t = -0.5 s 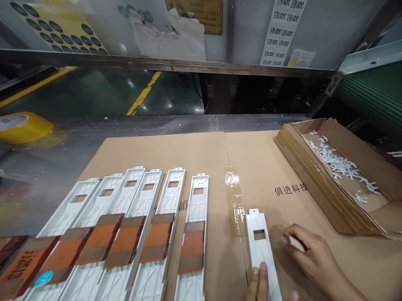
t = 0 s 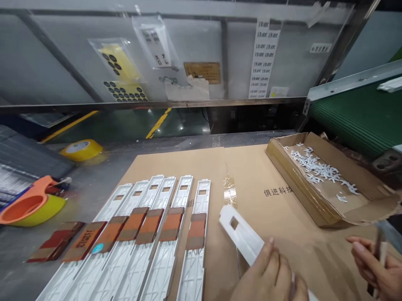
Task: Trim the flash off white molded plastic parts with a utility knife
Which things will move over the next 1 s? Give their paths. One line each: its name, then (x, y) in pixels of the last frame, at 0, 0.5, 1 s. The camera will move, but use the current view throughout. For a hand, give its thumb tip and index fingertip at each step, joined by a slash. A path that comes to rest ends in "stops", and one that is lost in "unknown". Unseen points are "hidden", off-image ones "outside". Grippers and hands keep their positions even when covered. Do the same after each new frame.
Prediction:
white plastic panel with one square window: (264, 259) (259, 258) (257, 271)
utility knife: (300, 241) (326, 252) (273, 274)
left hand: (291, 276)/(294, 273) (254, 296)/(252, 256) (267, 297)/(252, 265)

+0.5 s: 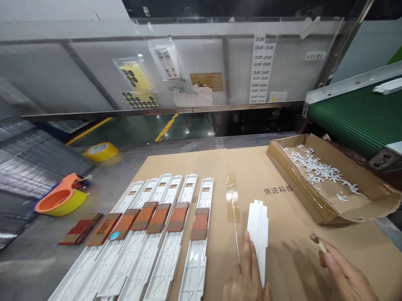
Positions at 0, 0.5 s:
white plastic panel with one square window: (257, 249) (255, 263)
utility knife: (321, 246) (269, 264)
left hand: (251, 283)/(250, 247) (264, 287)/(250, 257)
right hand: (323, 256)/(313, 241) (273, 265)/(255, 243)

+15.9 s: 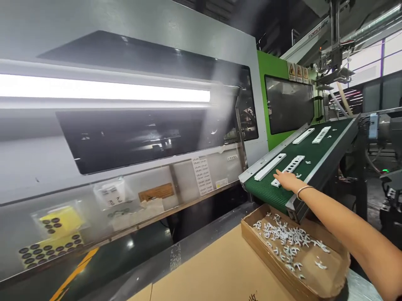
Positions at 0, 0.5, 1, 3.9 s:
white plastic strip with a row of square holes: (288, 170) (262, 252) outside outside

